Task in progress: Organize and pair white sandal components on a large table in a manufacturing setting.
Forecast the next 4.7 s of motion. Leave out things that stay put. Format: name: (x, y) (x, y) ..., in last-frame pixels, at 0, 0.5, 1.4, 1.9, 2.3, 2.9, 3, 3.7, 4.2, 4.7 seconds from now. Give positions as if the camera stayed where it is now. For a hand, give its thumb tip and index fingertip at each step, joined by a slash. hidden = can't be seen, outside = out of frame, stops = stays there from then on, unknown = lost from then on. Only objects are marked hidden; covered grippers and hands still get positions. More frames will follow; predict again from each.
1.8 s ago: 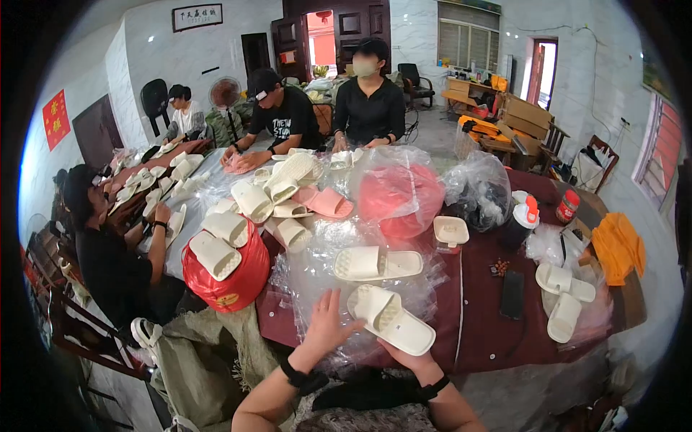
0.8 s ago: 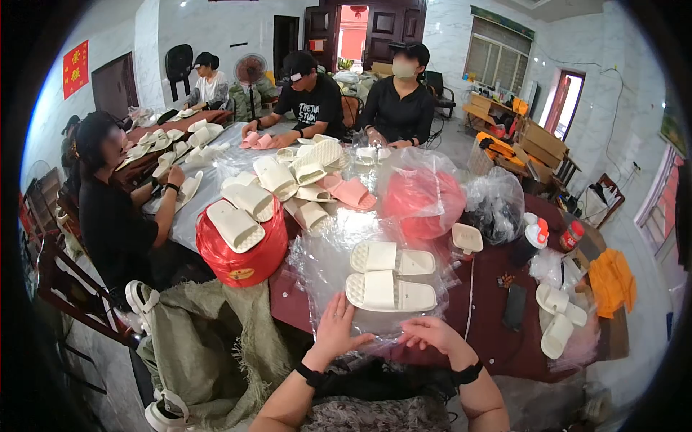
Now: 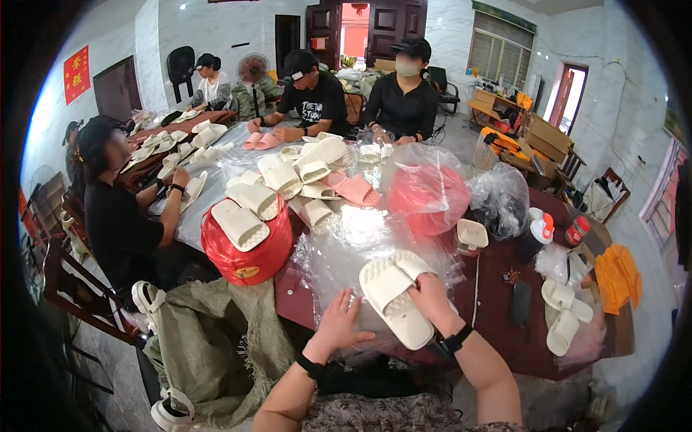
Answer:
white slide sandal: (395, 305) (396, 320) (393, 376) (406, 361) (380, 312) (356, 278) (358, 285) (358, 285) (358, 285) (357, 295)
white slide sandal: (422, 279) (424, 293) (413, 342) (432, 332) (415, 296) (394, 276) (396, 281) (396, 281) (396, 281) (396, 293)
clear plastic bag: (362, 281) (362, 281) (370, 278) (371, 280) (381, 284) (374, 284) (375, 286) (384, 299) (381, 305) (380, 298)
left hand: (373, 335)/(356, 294) (372, 345)/(370, 313) (366, 322)/(370, 312) (379, 333)/(389, 317) (399, 340)/(416, 324) (368, 353)/(374, 324) (362, 361)/(359, 320) (327, 339)/(316, 315) (322, 351)/(328, 330) (325, 338)/(328, 338)
right hand: (409, 287)/(416, 285) (407, 308)/(417, 309) (410, 366)/(413, 360) (416, 346)/(423, 347) (398, 312)/(402, 312) (374, 283)/(376, 281) (364, 321)/(376, 293) (444, 328)/(450, 311) (448, 346)/(442, 328) (446, 331)/(444, 332)

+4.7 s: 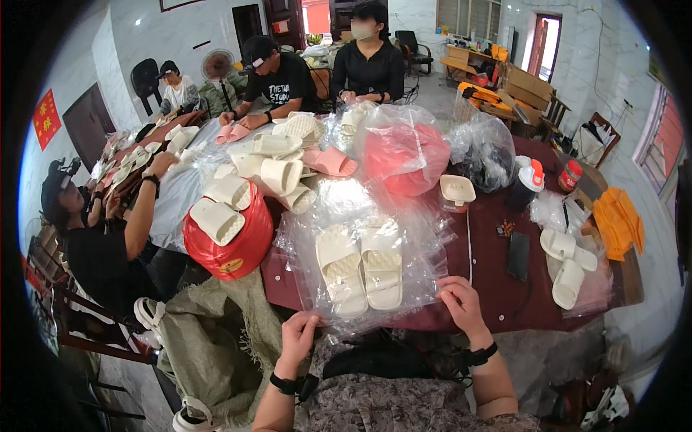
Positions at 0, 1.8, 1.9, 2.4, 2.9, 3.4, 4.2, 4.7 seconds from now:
white slide sandal: (382, 262) (383, 262) (383, 262) (383, 262) (383, 262) (383, 262) (388, 250) (367, 263)
clear plastic bag: (368, 270) (366, 266) (367, 265) (363, 266) (362, 270) (362, 268) (365, 263) (349, 269)
left hand: (320, 320)/(323, 319) (362, 305)/(354, 280) (363, 305)/(355, 281) (361, 306)/(351, 280) (330, 291)/(313, 279) (334, 284)/(322, 280) (354, 284)/(359, 274) (342, 286)/(349, 278)
right hand: (442, 296)/(441, 297) (403, 296)/(408, 271) (411, 293)/(417, 271) (385, 294)/(389, 271) (385, 295)/(389, 272) (385, 294)/(390, 272) (393, 288)/(409, 261) (392, 297)/(391, 275)

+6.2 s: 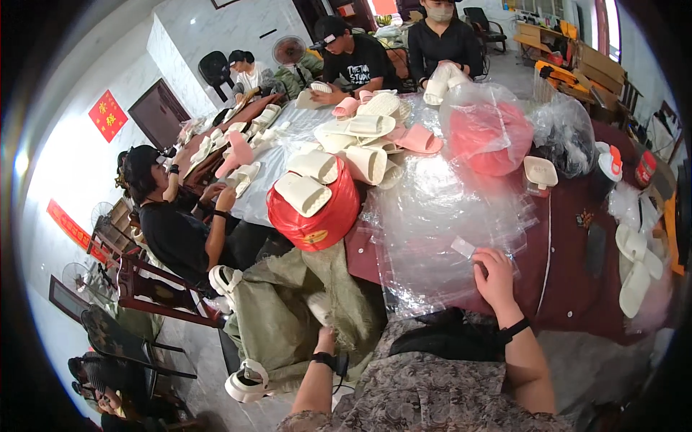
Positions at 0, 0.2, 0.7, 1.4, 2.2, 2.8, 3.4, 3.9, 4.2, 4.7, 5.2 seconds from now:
white slide sandal: (364, 164) (364, 164) (364, 164) (364, 164) (354, 115) (457, 113) (436, 239) (436, 239) (436, 239) (434, 240) (452, 242)
white slide sandal: hidden hidden hidden (379, 170) (350, 137) (478, 184) (442, 197) (442, 197) (442, 197) (438, 200) (476, 209)
left hand: (328, 325)/(329, 323) (334, 321)/(336, 320) (306, 295)/(294, 290) (363, 170)/(385, 179) (365, 127)/(365, 124) (382, 121)/(400, 109) (391, 185)/(386, 182) (441, 292)/(441, 272) stops
right hand: (474, 268)/(474, 259) (475, 267)/(474, 259) (474, 268)/(474, 260) (472, 270)/(472, 262) (472, 270)/(472, 261) (471, 269)/(471, 261) (467, 270)/(467, 263) (474, 269)/(473, 261) (475, 238)/(474, 225) (437, 220)/(434, 211) (463, 223)/(465, 220)

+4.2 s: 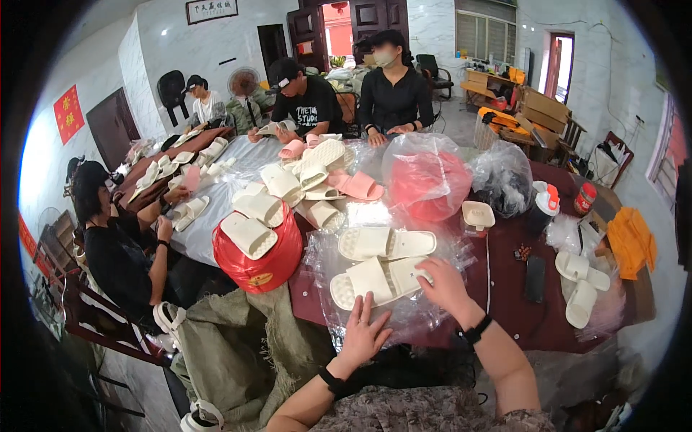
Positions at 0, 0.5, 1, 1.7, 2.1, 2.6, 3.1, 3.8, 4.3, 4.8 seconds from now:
white slide sandal: (382, 281) (380, 282) (397, 284) (392, 284) (449, 282) (442, 329) (434, 335) (411, 363) (416, 353) (418, 352)
white slide sandal: (387, 243) (384, 245) (420, 253) (419, 255) (460, 267) (465, 294) (465, 311) (437, 327) (441, 325) (442, 321)
left hand: (390, 330)/(389, 312) (392, 331)/(390, 314) (391, 331)/(389, 314) (390, 332)/(386, 313) (393, 334)/(387, 309) (404, 320)/(398, 292) (383, 334)/(387, 306) (365, 297)/(374, 301) (385, 320)/(382, 301) (391, 315)/(383, 292)
right hand: (420, 279)/(418, 268) (382, 264)/(379, 255) (408, 266)/(410, 263) (398, 271)/(407, 269) (461, 276)/(460, 276) (461, 323)/(461, 317) (445, 327)/(457, 329) (438, 361)/(437, 345) (425, 344)/(439, 343) (427, 341)/(440, 339)

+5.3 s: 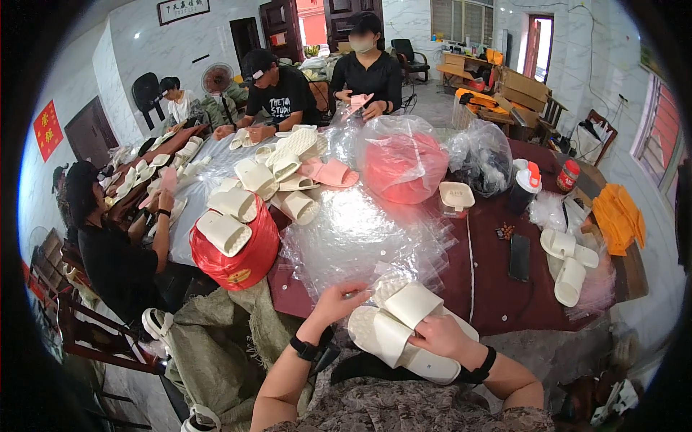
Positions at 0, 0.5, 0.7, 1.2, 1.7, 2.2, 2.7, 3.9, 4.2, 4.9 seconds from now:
white slide sandal: (400, 343) (403, 343) (404, 339) (400, 339) (392, 322) (370, 280) (342, 251) (342, 251) (342, 251) (350, 258)
white slide sandal: (423, 310) (425, 308) (424, 304) (423, 307) (418, 292) (400, 256) (383, 244) (383, 236) (390, 240) (391, 244)
clear plastic bag: (362, 256) (366, 255) (366, 253) (367, 255) (371, 262) (380, 266) (366, 269) (362, 263) (365, 260) (379, 270)
left hand: (368, 297)/(366, 288) (367, 286)/(366, 289) (375, 298)/(370, 294) (384, 298)/(376, 299) (401, 302)/(395, 301) (416, 308)/(412, 307) (350, 309)/(344, 299) (346, 298)/(325, 286) (346, 298)/(325, 287) (340, 317)/(332, 316)
right hand: (408, 340)/(416, 331) (409, 338)/(421, 331) (409, 334)/(421, 328) (404, 335)/(414, 329) (403, 314)/(411, 306) (375, 280)/(381, 273) (368, 301)/(375, 276) (372, 287)/(376, 273) (391, 293)/(389, 282) (449, 279)/(447, 276)

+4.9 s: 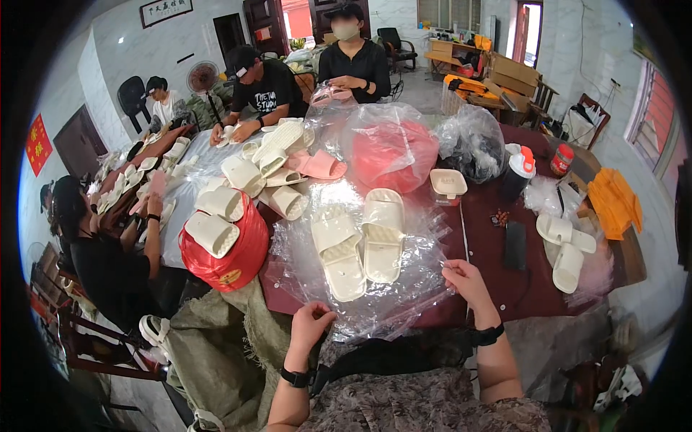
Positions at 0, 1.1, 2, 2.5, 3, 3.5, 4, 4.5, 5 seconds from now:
white slide sandal: (339, 254) (346, 254) (348, 258) (346, 253) (343, 242) (348, 247) (348, 247) (362, 230) (356, 247)
white slide sandal: (383, 235) (390, 240) (392, 240) (393, 242) (391, 234) (392, 240) (395, 233) (408, 222) (400, 236)
left hand: (335, 313)/(327, 312) (365, 306)/(354, 285) (349, 315)/(338, 316) (333, 308)/(331, 306) (317, 280)/(314, 277) (337, 303)/(325, 296) (346, 310)/(328, 290) (342, 332)/(350, 312) (340, 292)/(333, 261)
right hand: (444, 269)/(442, 266) (470, 282)/(469, 274) (455, 268)/(448, 273) (449, 271)/(445, 272) (451, 244)/(448, 245) (420, 283)/(430, 258) (391, 278)/(386, 260) (401, 253)/(401, 239) (394, 278)/(387, 264)

